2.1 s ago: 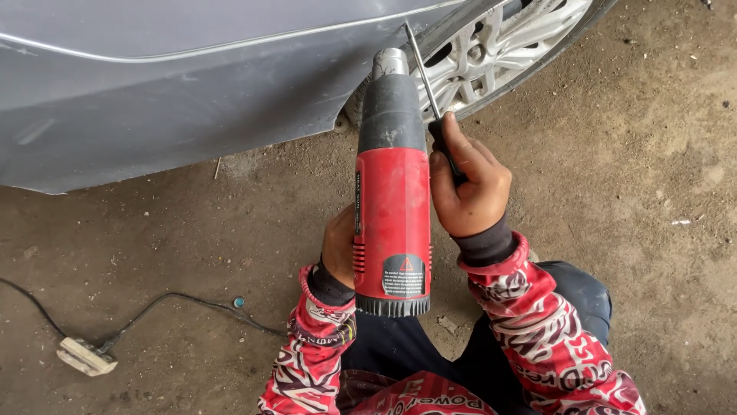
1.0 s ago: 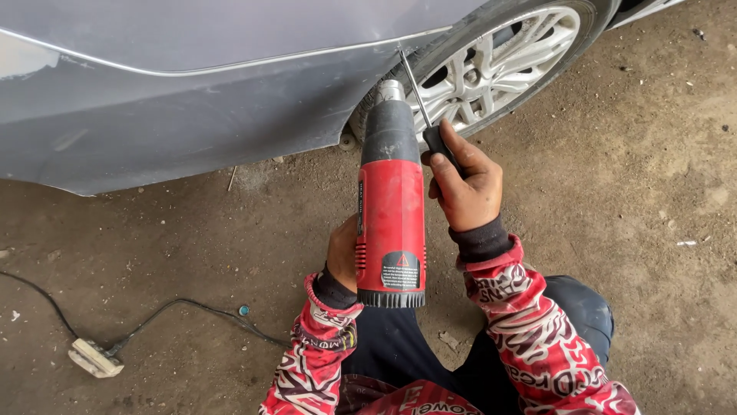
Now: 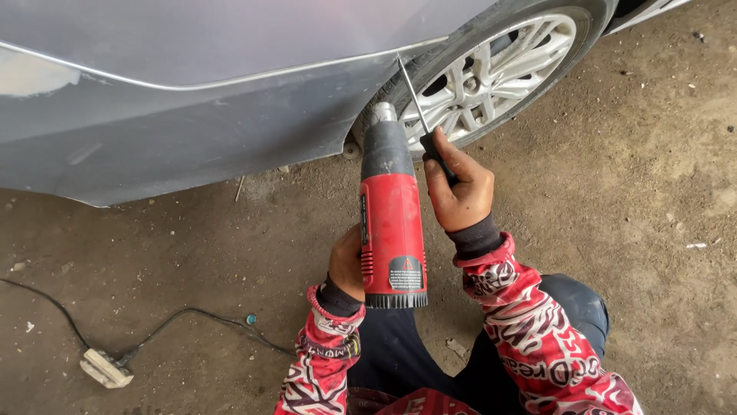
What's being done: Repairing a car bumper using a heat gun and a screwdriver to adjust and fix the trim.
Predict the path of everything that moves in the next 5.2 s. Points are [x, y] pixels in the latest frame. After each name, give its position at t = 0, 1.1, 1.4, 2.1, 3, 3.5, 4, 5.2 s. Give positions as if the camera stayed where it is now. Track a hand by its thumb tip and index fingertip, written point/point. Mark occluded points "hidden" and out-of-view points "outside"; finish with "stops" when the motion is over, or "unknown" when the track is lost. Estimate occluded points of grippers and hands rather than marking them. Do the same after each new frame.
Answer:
red and gray heat gun: [390, 207] [398, 201] [391, 202] [391, 200] [402, 201] [393, 199] [394, 202] [407, 197]

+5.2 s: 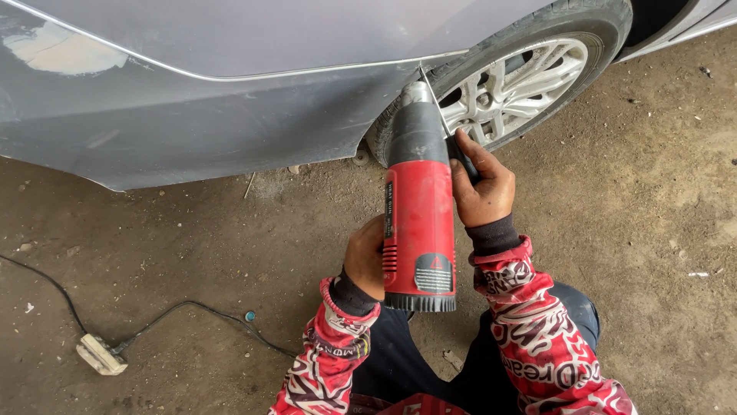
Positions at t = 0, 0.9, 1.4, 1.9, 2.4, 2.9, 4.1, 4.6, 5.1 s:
red and gray heat gun: [419, 198] [406, 205] [424, 200] [440, 199] [416, 207] [424, 203] [421, 200] [411, 200] [430, 193]
screwdriver with black and orange handle: [447, 130] [446, 129] [454, 137] [427, 82] [446, 129] [446, 129] [447, 128] [447, 127] [459, 147]
left hand: [420, 249]/[410, 226] [410, 253]/[402, 232] [427, 253]/[415, 227] [439, 260]/[427, 228] [416, 256]/[404, 236] [422, 253]/[411, 234] [423, 247]/[411, 225] [418, 252]/[405, 233] [434, 252]/[422, 227]

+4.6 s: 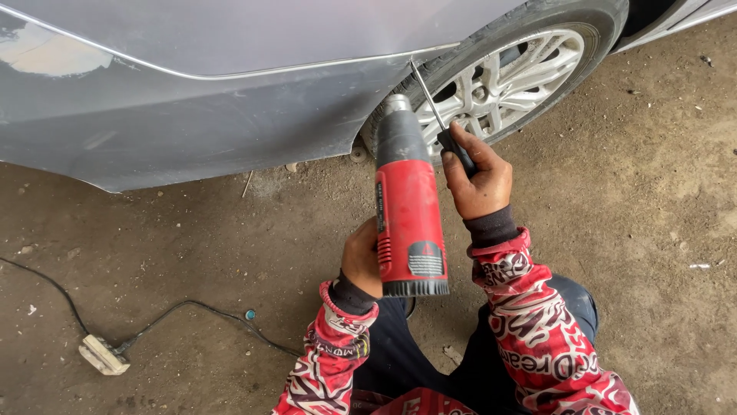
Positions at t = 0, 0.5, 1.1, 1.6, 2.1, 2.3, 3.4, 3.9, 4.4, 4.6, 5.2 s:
red and gray heat gun: [407, 196] [425, 189] [413, 186] [399, 195] [411, 208] [410, 212] [410, 203] [410, 195] [411, 197] [418, 201] [414, 209]
screwdriver with black and orange handle: [441, 122] [454, 142] [440, 123] [440, 122] [446, 125] [450, 128] [437, 125] [435, 122] [442, 120] [442, 120] [456, 122]
left hand: [414, 249]/[400, 229] [430, 249]/[417, 224] [419, 240]/[405, 220] [407, 243]/[396, 222] [421, 260]/[405, 234] [421, 263]/[406, 238] [409, 249]/[402, 230] [415, 243]/[404, 219] [416, 247]/[402, 228] [424, 251]/[409, 230] [422, 262]/[407, 242]
right hand: [449, 155]/[454, 125] [448, 154]/[455, 126] [449, 155]/[454, 125] [447, 154]/[452, 124] [452, 159]/[459, 127] [456, 160]/[463, 130] [442, 155]/[448, 129] [442, 152]/[446, 124] [448, 148]/[452, 119] [450, 152]/[453, 121] [462, 154]/[469, 121]

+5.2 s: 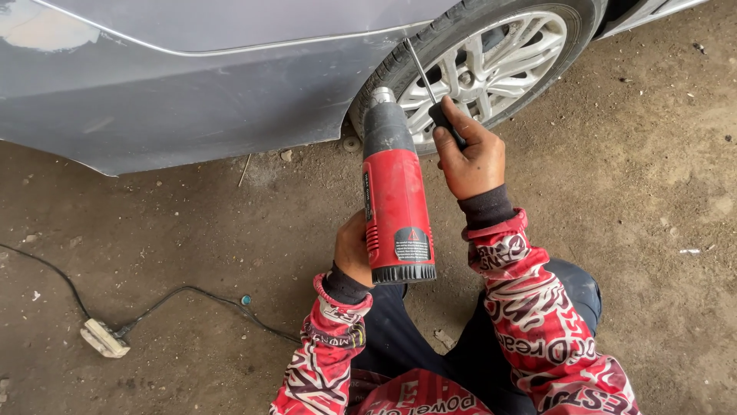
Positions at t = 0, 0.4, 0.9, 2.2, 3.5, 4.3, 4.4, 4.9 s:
red and gray heat gun: [394, 186] [393, 189] [399, 195] [408, 187] [409, 184] [401, 169] stops
screwdriver with black and orange handle: [433, 99] [430, 99] [436, 102] [451, 125] [448, 97] [432, 96] stops
left hand: [401, 237]/[388, 218] [400, 241]/[384, 218] [404, 246]/[391, 226] [417, 242]/[404, 217] [414, 237]/[399, 209] [407, 220]/[394, 198] [406, 220]/[394, 200] [405, 224]/[391, 204]
right hand: [439, 130]/[445, 99] [438, 130]/[442, 102] [442, 132]/[449, 101] [460, 158]/[467, 125] [462, 128]/[468, 97] [442, 128]/[449, 104] stops

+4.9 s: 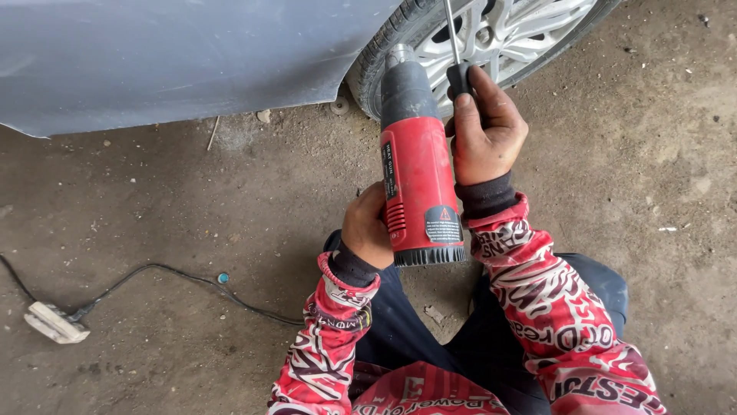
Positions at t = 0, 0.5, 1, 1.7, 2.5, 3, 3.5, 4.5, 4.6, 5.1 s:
red and gray heat gun: [416, 156] [413, 161] [452, 149] [540, 113] [368, 211] [444, 132] [530, 43] [537, 71] [464, 124] [318, 228]
screwdriver with black and orange handle: [456, 58] [468, 63] [477, 58] [443, 54] [427, 92] outside outside [434, 59] [435, 64] [381, 165]
left hand: [422, 215]/[406, 190] [423, 221]/[411, 192] [459, 200]/[449, 168] [478, 269]/[465, 251] outside unknown
right hand: [465, 98]/[476, 70] [467, 96]/[473, 69] [455, 95]/[457, 72] [450, 93]/[437, 69] [415, 104]/[420, 80] [442, 10]/outside outside [415, 86]/[387, 85] [422, 95]/[392, 97] [385, 174]/[382, 171]

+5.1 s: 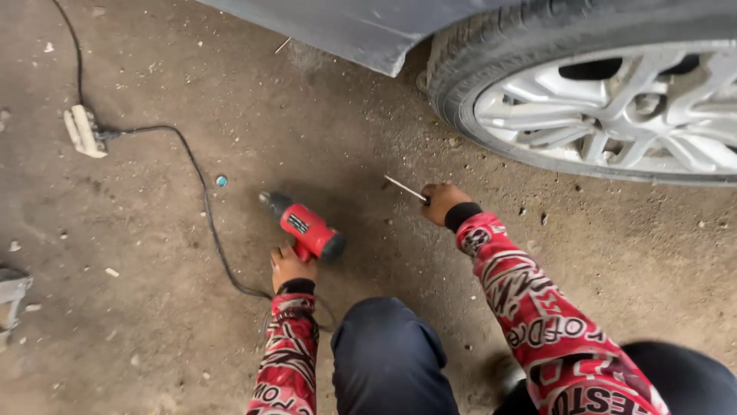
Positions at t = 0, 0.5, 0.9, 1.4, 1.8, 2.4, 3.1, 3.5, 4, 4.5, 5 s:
red and gray heat gun: [303, 227] [456, 206] stops
screwdriver with black and orange handle: [421, 198] [410, 207] [400, 214] stops
left hand: [313, 256]/[285, 239] [305, 248]/[294, 232] [476, 87]/[498, 44] [484, 11]/outside outside outside outside [448, 12]/[455, 9] [466, 20]/outside outside outside
right hand: [423, 208]/[424, 200] [371, 125]/[370, 127] [507, 28]/outside outside outside outside outside outside [494, 4]/outside outside outside

